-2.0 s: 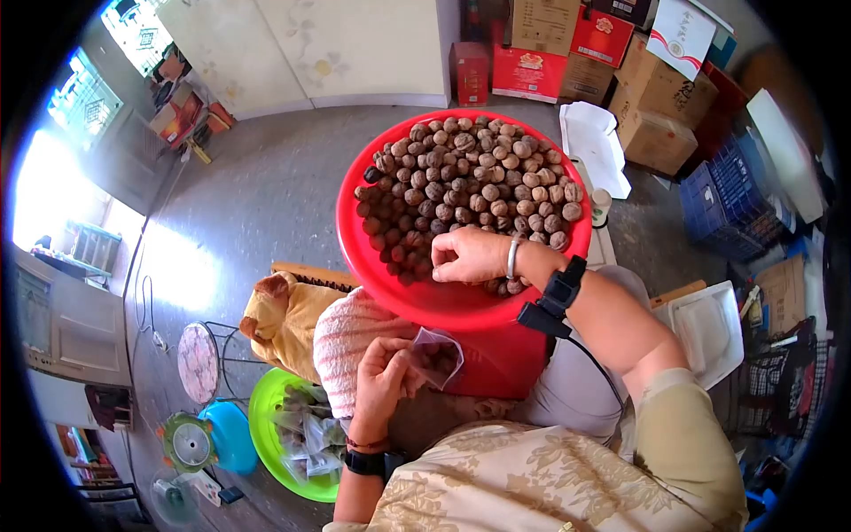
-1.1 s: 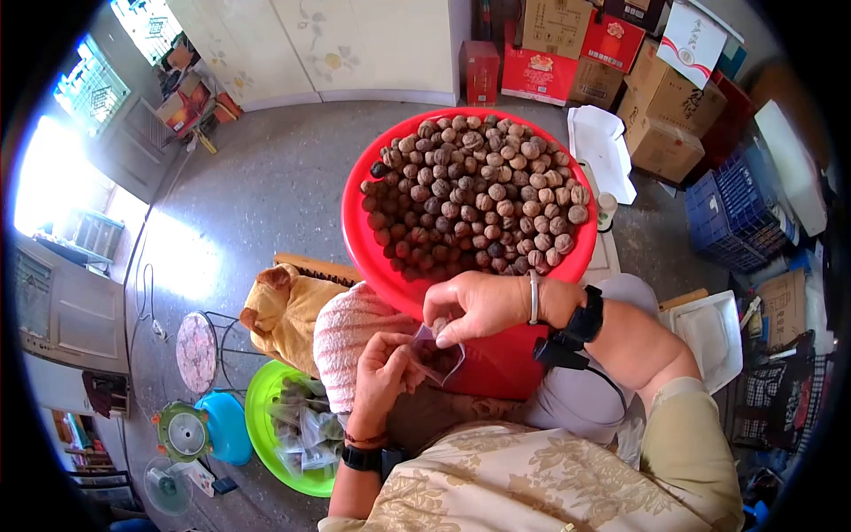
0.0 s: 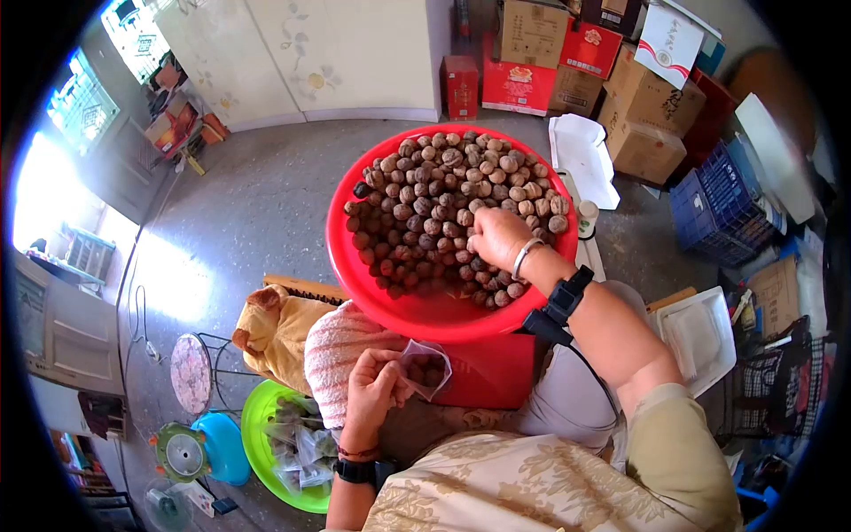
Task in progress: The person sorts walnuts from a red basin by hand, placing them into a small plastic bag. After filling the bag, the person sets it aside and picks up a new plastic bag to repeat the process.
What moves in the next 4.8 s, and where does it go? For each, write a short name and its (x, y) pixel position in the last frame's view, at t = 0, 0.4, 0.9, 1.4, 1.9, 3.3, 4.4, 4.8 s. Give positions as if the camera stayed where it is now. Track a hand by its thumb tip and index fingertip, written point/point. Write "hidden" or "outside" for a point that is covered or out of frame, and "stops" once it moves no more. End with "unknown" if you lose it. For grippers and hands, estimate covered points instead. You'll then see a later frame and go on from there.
brown walnut: hidden hidden (462, 238) (426, 368) hidden hidden hidden hidden
right hand: (473, 234)/(481, 229) (483, 223)/(492, 211) (461, 236)/(466, 227) (428, 340)/(424, 321) (476, 206)/(484, 200) (439, 274)/(426, 256) (465, 222)/(474, 212) (461, 222)/(474, 211)

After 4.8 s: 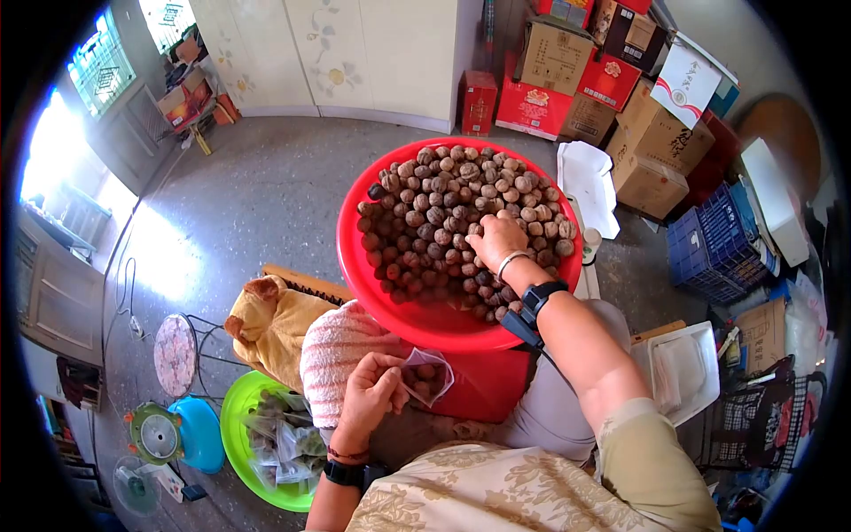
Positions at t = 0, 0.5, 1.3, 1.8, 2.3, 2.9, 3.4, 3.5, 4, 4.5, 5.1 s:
brown walnut: (475, 230) (475, 226) (428, 376) hidden hidden hidden hidden hidden hidden hidden hidden
brown walnut: hidden hidden hidden hidden (481, 203) (475, 216) (436, 301) (432, 317) hidden hidden hidden
right hand: (472, 236)/(486, 226) (477, 227)/(480, 211) (437, 345)/(431, 324) (495, 225)/(501, 219) (484, 210)/(487, 190) (477, 217)/(474, 203) (445, 304)/(438, 293) (443, 317)/(434, 305) (448, 292)/(444, 281) (474, 217)/(474, 204) (470, 210)/(466, 199)

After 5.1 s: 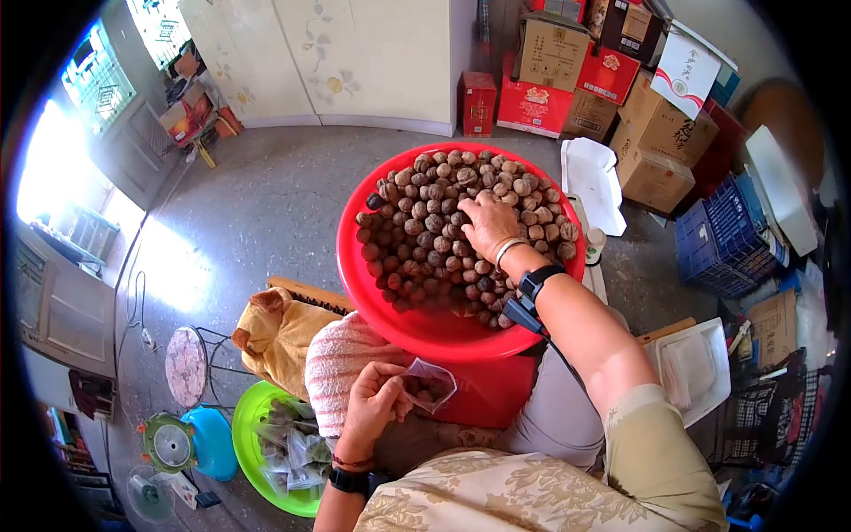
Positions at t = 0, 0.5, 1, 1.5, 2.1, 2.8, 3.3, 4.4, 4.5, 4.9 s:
brown walnut: hidden (462, 217) (457, 226) (442, 289) hidden hidden hidden hidden hidden hidden
right hand: (467, 217)/(463, 206) (465, 218)/(470, 205) (461, 227)/(455, 215) (443, 289)/(443, 281) (461, 249)/(466, 245) (460, 248)/(467, 241) (465, 239)/(461, 226) (456, 256)/(460, 252) (471, 236)/(477, 233) (467, 238)/(466, 221)

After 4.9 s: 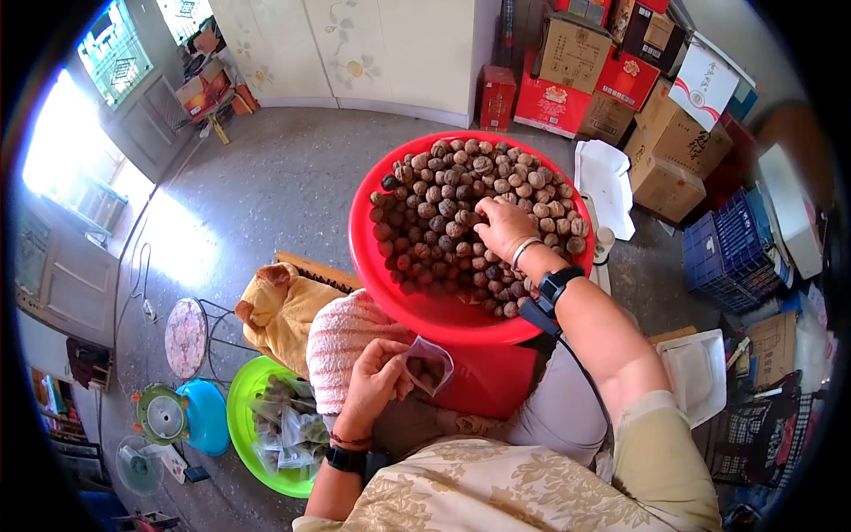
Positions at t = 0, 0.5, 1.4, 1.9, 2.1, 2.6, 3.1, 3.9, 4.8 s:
left hand: (403, 350)/(405, 347) (403, 350)/(405, 349) (403, 349)/(406, 346) (405, 351)/(406, 342) (414, 351)/(410, 346) (408, 345)/(406, 344) (409, 349)/(409, 339) (409, 347)/(410, 338) (407, 345)/(407, 330)
right hand: (480, 224)/(480, 208) (471, 211)/(466, 209) (433, 327)/(431, 313) (455, 368)/(449, 367) (457, 370)/(456, 369) (464, 307)/(461, 304) (493, 245)/(486, 241) (486, 246)/(489, 236) (498, 237)/(497, 231)

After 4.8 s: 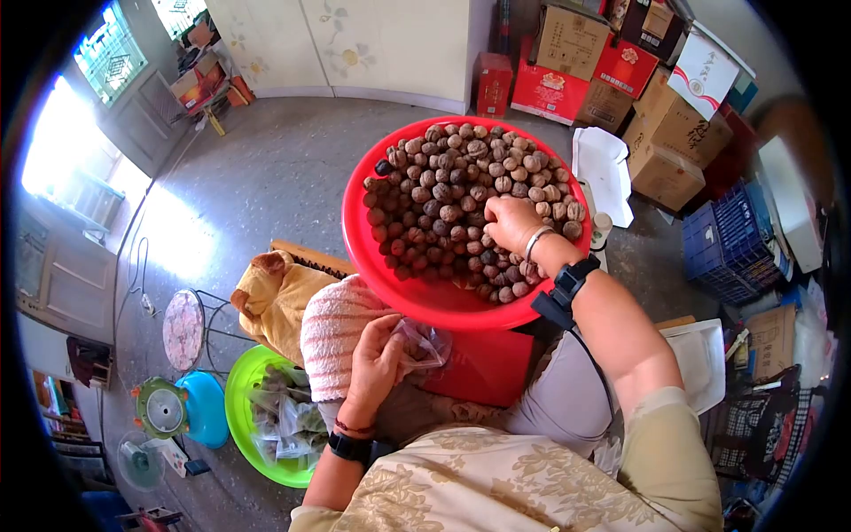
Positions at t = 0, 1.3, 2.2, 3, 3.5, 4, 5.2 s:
brown walnut: hidden hidden hidden hidden (444, 267) (416, 337) hidden
right hand: (492, 220)/(492, 215) (433, 341)/(432, 328) (474, 226)/(476, 221) (481, 222)/(482, 215) (441, 265)/(443, 259) (444, 263)/(446, 257) (466, 308)/(459, 295)

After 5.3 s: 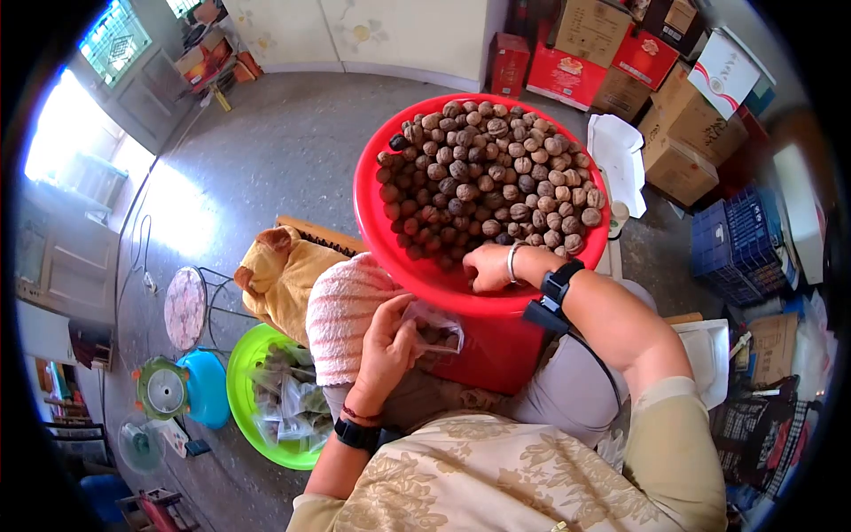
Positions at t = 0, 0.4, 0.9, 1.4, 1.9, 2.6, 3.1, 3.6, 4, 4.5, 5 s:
brown walnut: hidden hidden hidden hidden hidden hidden hidden (461, 270) (441, 320) (424, 327) hidden
right hand: (477, 285)/(471, 273) (442, 313)/(437, 298) (453, 305)/(443, 306) (475, 259)/(464, 258) (465, 275)/(443, 259) (474, 280)/(462, 265) (466, 281)/(448, 266) (463, 285)/(460, 272) (442, 314)/(443, 299) (487, 216)/(489, 212) (503, 221)/(505, 217)

